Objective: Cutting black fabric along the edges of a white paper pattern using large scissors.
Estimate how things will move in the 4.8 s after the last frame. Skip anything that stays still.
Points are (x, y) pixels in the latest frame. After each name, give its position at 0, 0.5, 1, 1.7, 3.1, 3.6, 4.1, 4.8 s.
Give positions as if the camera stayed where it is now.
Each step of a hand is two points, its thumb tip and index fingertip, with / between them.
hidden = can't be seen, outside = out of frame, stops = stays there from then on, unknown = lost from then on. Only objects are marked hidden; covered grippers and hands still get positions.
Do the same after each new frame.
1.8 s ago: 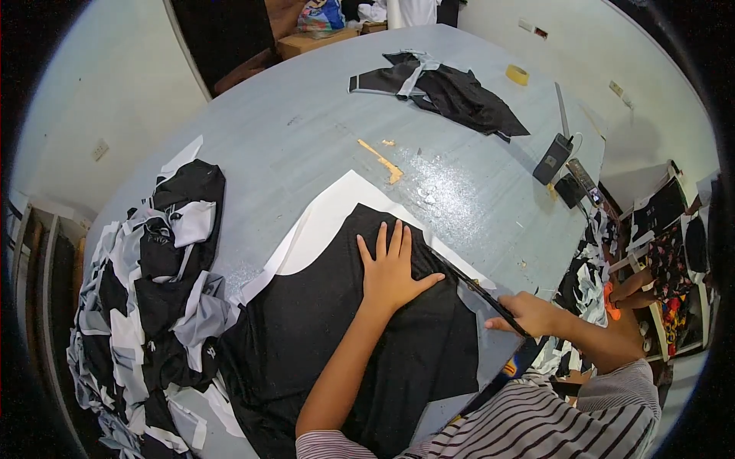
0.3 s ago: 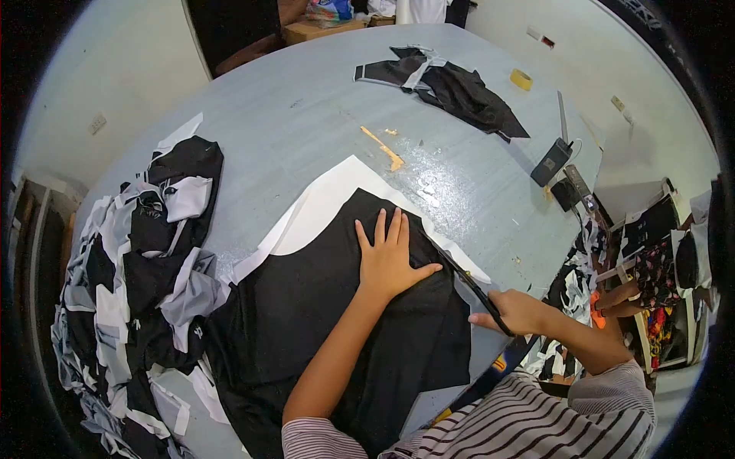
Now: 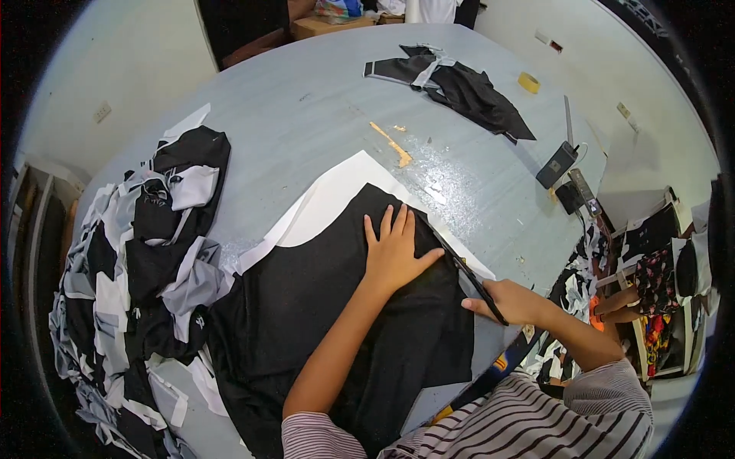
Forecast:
large black-handled scissors: (466, 270) (469, 271) (469, 271) (458, 261) (512, 280) (555, 273) (621, 272) (526, 262)
black fabric panel with white border: (339, 316) (339, 316) (339, 316) (339, 316) (344, 318) (346, 327) (346, 327) (348, 339)
white fabric offcut strip: (465, 254) (465, 254) (465, 254) (465, 254) (465, 254) (528, 249) hidden hidden
right hand: (464, 305)/(489, 304) (464, 303)/(490, 307) (467, 300)/(493, 306) (450, 286)/(477, 295) (507, 308)/(507, 321) (540, 303)/(530, 317) (600, 295)/(593, 299) (523, 303)/(525, 303)

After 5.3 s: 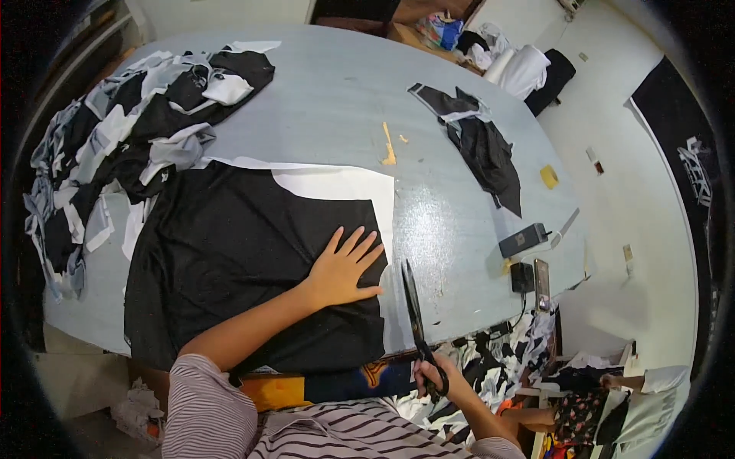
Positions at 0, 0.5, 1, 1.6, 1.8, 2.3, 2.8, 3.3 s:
large black-handled scissors: (417, 328) (414, 337) (401, 317) (407, 325) (409, 327) (405, 321) (400, 321) (400, 314)
right hand: (421, 360)/(416, 371) (414, 377)/(414, 383) (398, 365)/(401, 367) (401, 367)/(409, 373) (403, 371)/(411, 374) (395, 359)/(409, 367) (387, 356)/(404, 368) (389, 351)/(404, 364)

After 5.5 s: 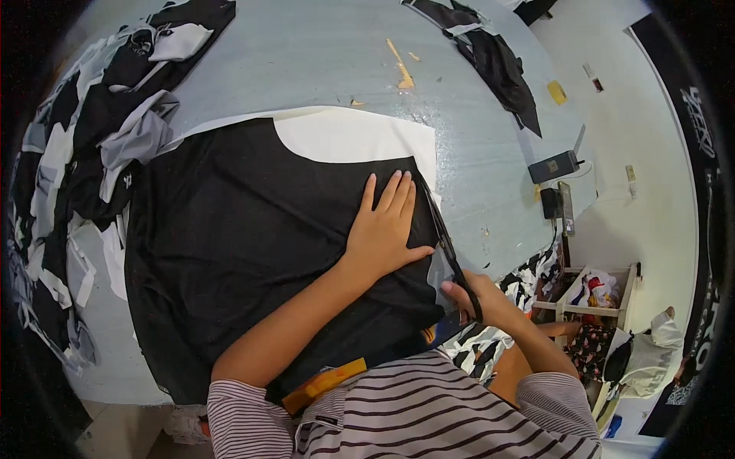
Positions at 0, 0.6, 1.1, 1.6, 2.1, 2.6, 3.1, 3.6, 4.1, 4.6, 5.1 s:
large black-handled scissors: (446, 244) (441, 233) (441, 230) (441, 223) (440, 222) (438, 219) (438, 213) (436, 209) (433, 204) (466, 234) (469, 245)
black fabric panel with white border: (270, 235) (270, 235) (270, 235) (270, 235) (270, 235) (270, 235) (270, 235) (270, 235) (270, 235) (294, 255) (299, 191)
right hand: (441, 286)/(456, 297) (438, 274)/(452, 284) (437, 267)/(450, 278) (437, 261)/(453, 277) (435, 258)/(454, 277) (435, 252)/(450, 269) (434, 244)/(448, 263) (432, 241)/(451, 262) (429, 236)/(447, 257) (477, 268)/(480, 282) (472, 275)/(481, 287)

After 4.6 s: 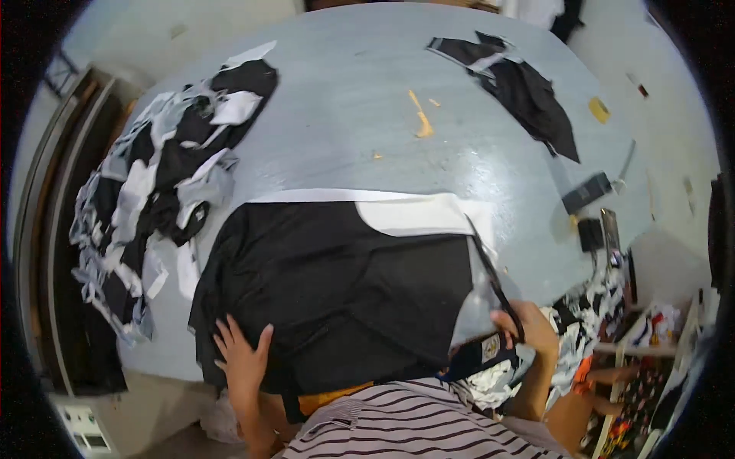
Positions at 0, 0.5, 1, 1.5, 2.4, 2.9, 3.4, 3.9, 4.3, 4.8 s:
large black-handled scissors: (494, 280) (500, 290) (508, 327) (524, 351) (525, 346) (532, 351) (532, 346) (540, 313) (558, 296) (506, 342)
black fabric panel with white border: (339, 287) (356, 234) (358, 186) (376, 201) (376, 201) (376, 201) (376, 201) (361, 180) (382, 152) (369, 139)
left hand: (278, 326)/(233, 313) (350, 177)/(329, 166) (292, 127)/(280, 105) (319, 224)/(314, 190) outside outside outside (261, 255)/(248, 256) (161, 271)/(166, 270) (377, 243)/(376, 201)
right hand: (500, 313)/(506, 328) (499, 321)/(511, 334) (506, 373)/(527, 378) (529, 398)/(544, 389) (531, 392)/(549, 381) (536, 397)/(554, 381) (541, 392)/(559, 373) (549, 352)/(567, 337) (558, 350)/(582, 342) (502, 393)/(518, 372)

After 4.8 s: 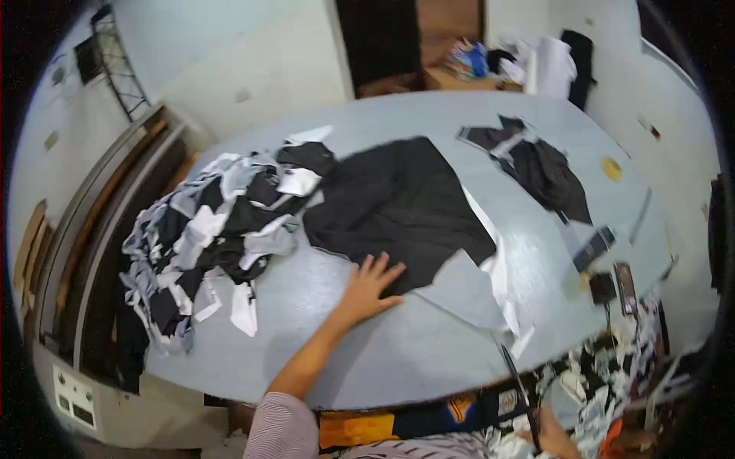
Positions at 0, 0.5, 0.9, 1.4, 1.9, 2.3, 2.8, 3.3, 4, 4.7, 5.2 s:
large black-handled scissors: (520, 390) (543, 372) (541, 280) stops
black fabric panel with white border: (396, 218) (394, 260) (376, 270) (389, 272) (377, 259) (371, 256) (355, 251) (376, 248) (363, 256) stops
left hand: (400, 301)/(401, 266) (283, 350)/(285, 340) (298, 314)/(301, 297) (340, 197)/(337, 196) (303, 198)/(298, 210) (323, 196)/(309, 197) (409, 172)/(396, 167) (419, 173)/(410, 164) (397, 193)/(391, 176) (456, 370)/(475, 351) (407, 355)/(445, 285)
right hand: (518, 437)/(534, 418) (550, 405)/(558, 377) (541, 319)/(558, 305) (529, 304)/(542, 286) (467, 289)/(475, 261) (465, 288)/(473, 262) (461, 287)/(471, 260) (457, 293)/(463, 264) (456, 280)/(457, 252) (440, 364)/(433, 307) (478, 385)/(470, 351)

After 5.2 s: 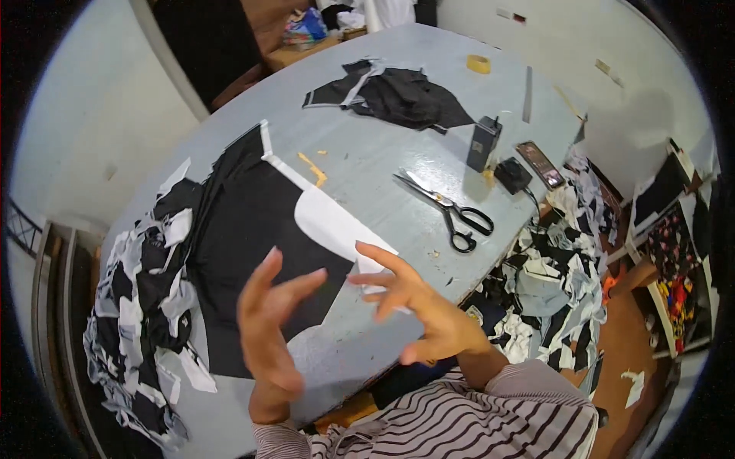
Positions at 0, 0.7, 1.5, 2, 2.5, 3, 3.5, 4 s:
large black-handled scissors: (444, 203) (444, 203) (444, 203) (444, 203) (444, 203) (453, 203) (452, 321) (450, 342)
left hand: (273, 379)/(289, 280) (297, 371)/(355, 332) (278, 278)/(351, 325) (281, 294)/(361, 350) (281, 285)/(296, 289) (346, 280)/(327, 251) (359, 314)/(350, 289) (366, 312)/(352, 279)
right hand: (400, 357)/(376, 323) (356, 410)/(320, 377) (332, 399)/(306, 395) (330, 427)/(305, 421) (377, 298)/(364, 287) (477, 239)/(480, 216) (494, 355)/(476, 350) (487, 380)/(489, 377)

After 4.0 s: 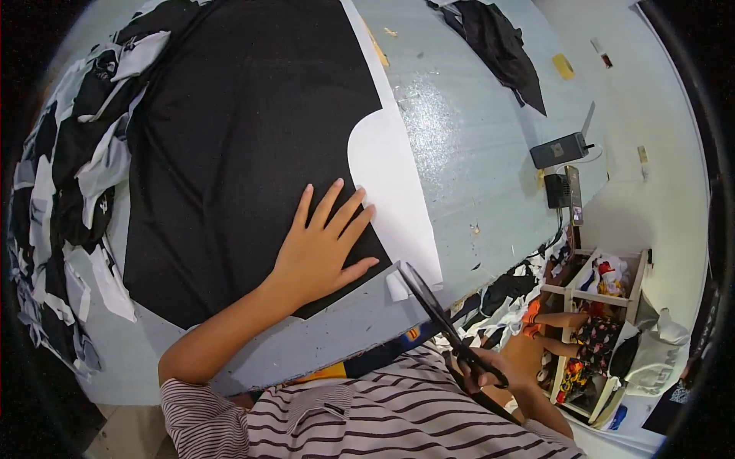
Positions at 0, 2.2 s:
large black-handled scissors: (446, 326) (431, 305)
left hand: (371, 260)/(371, 211) (385, 279)/(363, 196)
right hand: (476, 383)/(466, 374) (435, 362)/(450, 351)

